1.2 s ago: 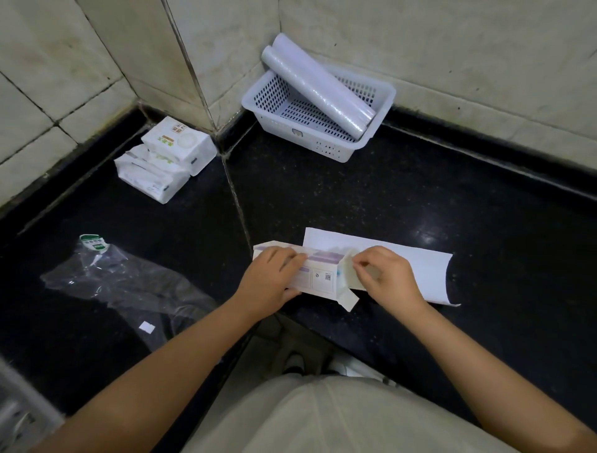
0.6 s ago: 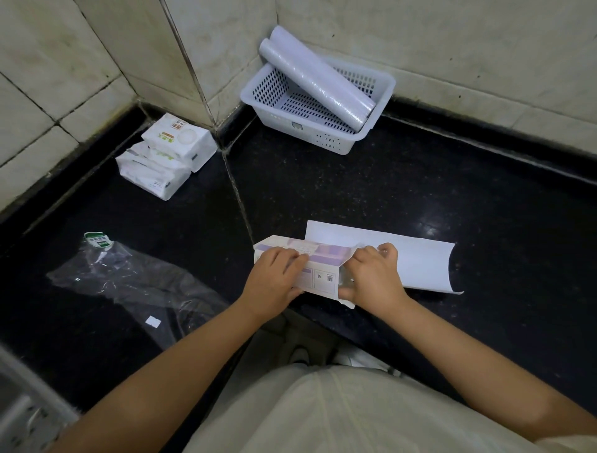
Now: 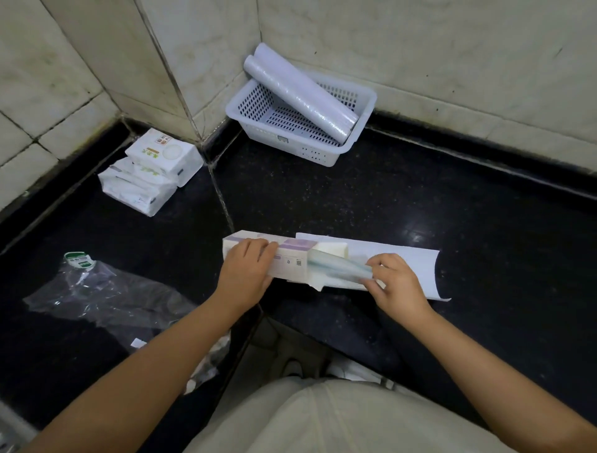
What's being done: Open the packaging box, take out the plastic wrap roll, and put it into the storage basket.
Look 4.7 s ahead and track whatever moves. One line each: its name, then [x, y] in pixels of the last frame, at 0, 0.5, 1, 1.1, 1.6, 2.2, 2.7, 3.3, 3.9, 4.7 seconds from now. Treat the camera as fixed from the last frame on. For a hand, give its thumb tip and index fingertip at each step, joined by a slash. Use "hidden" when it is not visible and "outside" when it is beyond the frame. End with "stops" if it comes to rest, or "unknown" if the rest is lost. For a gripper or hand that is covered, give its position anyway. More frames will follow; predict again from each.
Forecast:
white and purple cardboard box: [275, 259] [258, 230] [258, 230] [258, 230] [258, 230] hidden hidden hidden hidden [261, 229]
roll of clear plastic bags with blue stripe: [341, 267] [340, 242] [320, 197] [320, 188] [324, 156] [330, 102] [315, 109] [303, 111] [289, 126] [281, 122]
small folded bundle of clear bags: hidden hidden hidden hidden [284, 123] [284, 123] [292, 144] [282, 114] hidden hidden
left hand: [255, 293]/[263, 259] [299, 261]/[298, 198] [294, 208]/[296, 201] [292, 206]/[297, 202] [292, 170]/[295, 154] [289, 114]/[287, 119] [273, 144]/[274, 143] [267, 118]/[267, 110] [266, 126]/[276, 125] [242, 248]/[254, 214]
right hand: [366, 290]/[372, 288] [368, 253]/[383, 268] [341, 205]/[337, 200] [343, 189]/[345, 188] [338, 196]/[331, 152] [351, 127]/[354, 118] [336, 130]/[340, 120] [315, 136]/[323, 122] [299, 146]/[295, 132] [344, 229]/[338, 223]

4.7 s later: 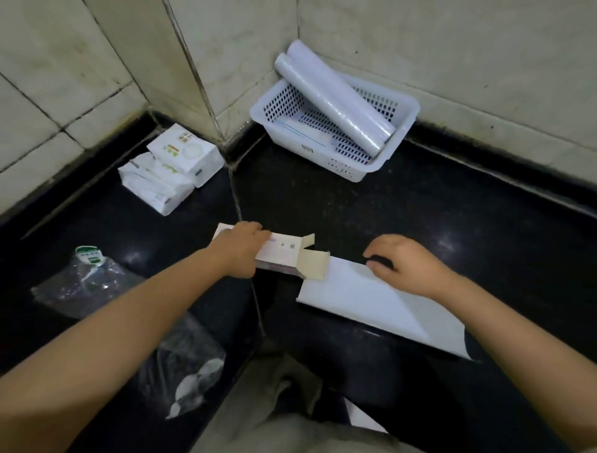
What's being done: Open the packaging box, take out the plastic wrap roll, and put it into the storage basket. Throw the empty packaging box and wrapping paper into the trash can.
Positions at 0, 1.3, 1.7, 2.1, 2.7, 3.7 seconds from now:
white and purple cardboard box: [271, 251] [79, 310] [200, 295] outside hidden hidden
white wrapping paper sheet: [382, 305] [228, 310] [276, 308] outside hidden hidden
clear plastic wrapper with green label: [149, 336] [117, 361] [201, 378] outside hidden hidden
left hand: [250, 265]/[267, 228] [72, 343]/[45, 297] [176, 345]/[173, 292] outside unknown
right hand: [363, 261]/[358, 252] [183, 372]/[180, 367] [266, 350]/[269, 361] outside unknown

